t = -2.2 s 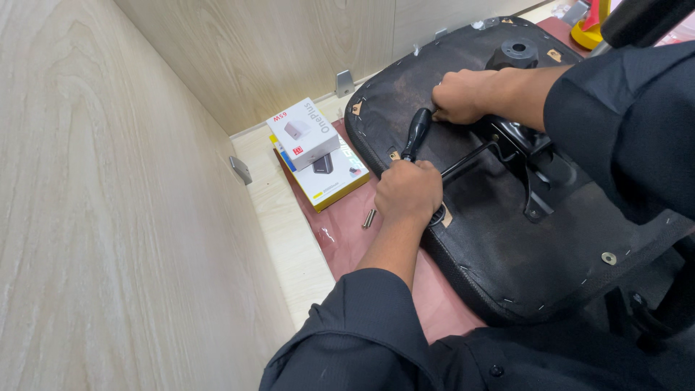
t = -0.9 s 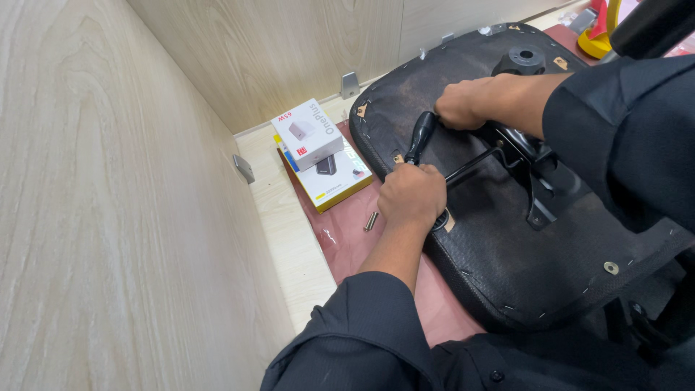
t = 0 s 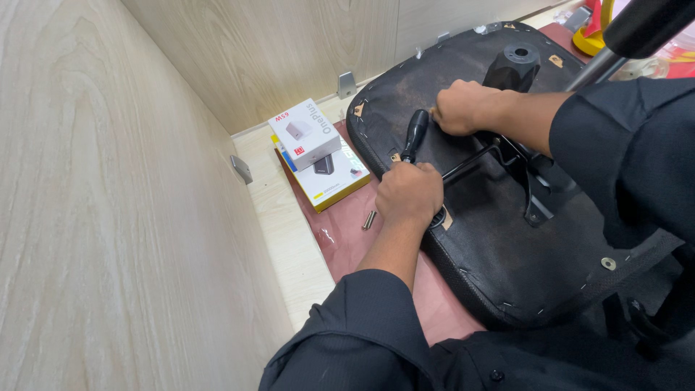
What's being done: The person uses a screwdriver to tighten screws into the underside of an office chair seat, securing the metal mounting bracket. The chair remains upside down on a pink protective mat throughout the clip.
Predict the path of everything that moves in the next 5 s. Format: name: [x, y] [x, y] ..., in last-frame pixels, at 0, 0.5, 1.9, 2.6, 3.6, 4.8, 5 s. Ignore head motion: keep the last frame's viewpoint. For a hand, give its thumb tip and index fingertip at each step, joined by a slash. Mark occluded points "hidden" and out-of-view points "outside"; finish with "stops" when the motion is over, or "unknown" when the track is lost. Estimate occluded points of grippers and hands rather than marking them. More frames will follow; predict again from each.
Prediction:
right hand: [433, 117]/[452, 117] [437, 121]/[449, 117] [435, 117]/[453, 116] [437, 113]/[452, 103] [444, 118]/[441, 116] [447, 126]/[431, 115] [437, 120]/[437, 111]

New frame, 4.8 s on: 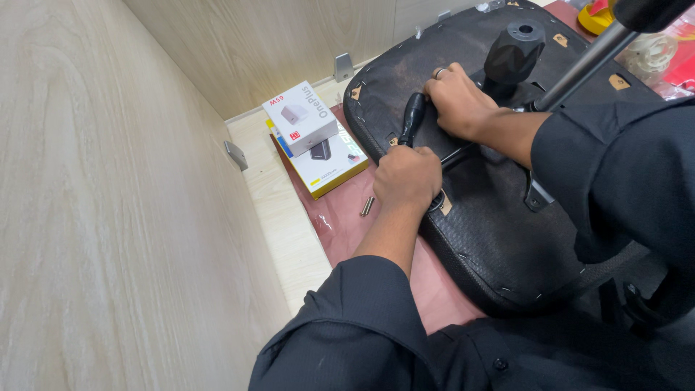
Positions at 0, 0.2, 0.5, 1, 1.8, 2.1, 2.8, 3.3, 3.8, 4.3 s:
right hand: [444, 108]/[428, 96] [434, 101]/[434, 93] [435, 98]/[447, 97] [440, 98]/[439, 96] [434, 96]/[443, 92] [435, 102]/[447, 96] [439, 104]/[450, 101] [446, 102]/[452, 98] [431, 99]/[454, 104] [434, 103]/[445, 104]

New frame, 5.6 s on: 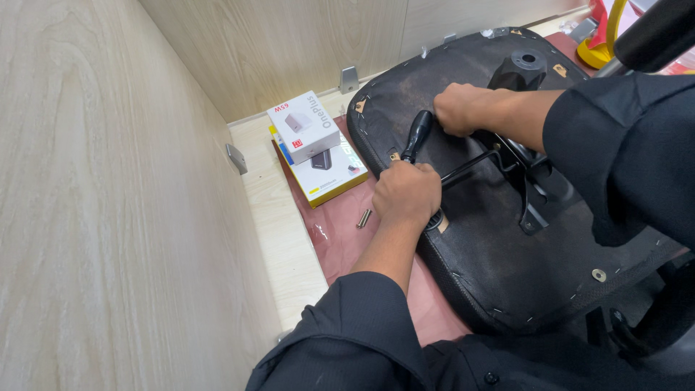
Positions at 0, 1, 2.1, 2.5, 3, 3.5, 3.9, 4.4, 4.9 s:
right hand: [452, 125]/[453, 123] [437, 115]/[460, 114] [437, 113]/[457, 119] [443, 123]/[449, 110] [438, 116]/[460, 117] [440, 117]/[458, 117] [448, 125]/[453, 111] [440, 117]/[458, 117] [441, 118]/[453, 110]

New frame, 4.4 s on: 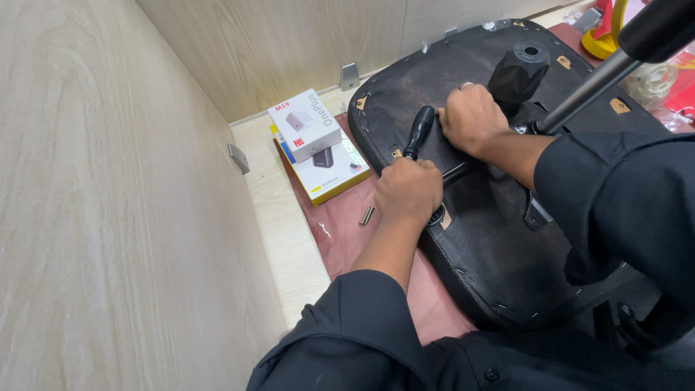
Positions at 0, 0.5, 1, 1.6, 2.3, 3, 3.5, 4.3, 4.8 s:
right hand: [439, 113]/[457, 112] [440, 114]/[452, 106] [439, 111]/[459, 113] [439, 113]/[456, 109] [439, 112]/[458, 110] [435, 110]/[448, 113] [439, 113]/[445, 112] [439, 110]/[442, 103] [439, 110]/[450, 99]

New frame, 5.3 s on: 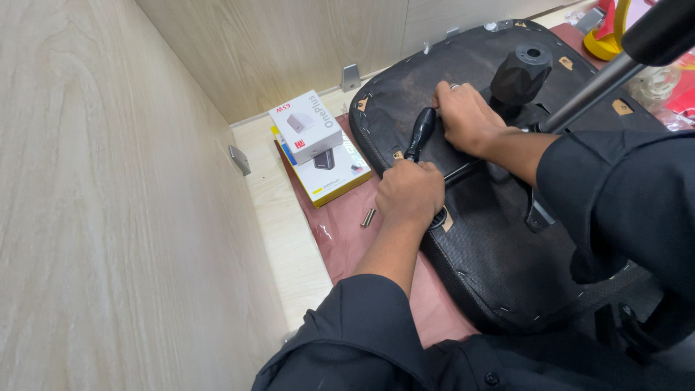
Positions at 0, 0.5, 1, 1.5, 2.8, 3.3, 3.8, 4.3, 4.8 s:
right hand: [450, 118]/[440, 103] [443, 115]/[445, 100] [452, 118]/[444, 98] [447, 115]/[449, 101] [453, 123]/[443, 103] [448, 119]/[445, 102] [442, 110]/[462, 114] [444, 117]/[458, 118] [441, 113]/[453, 119]

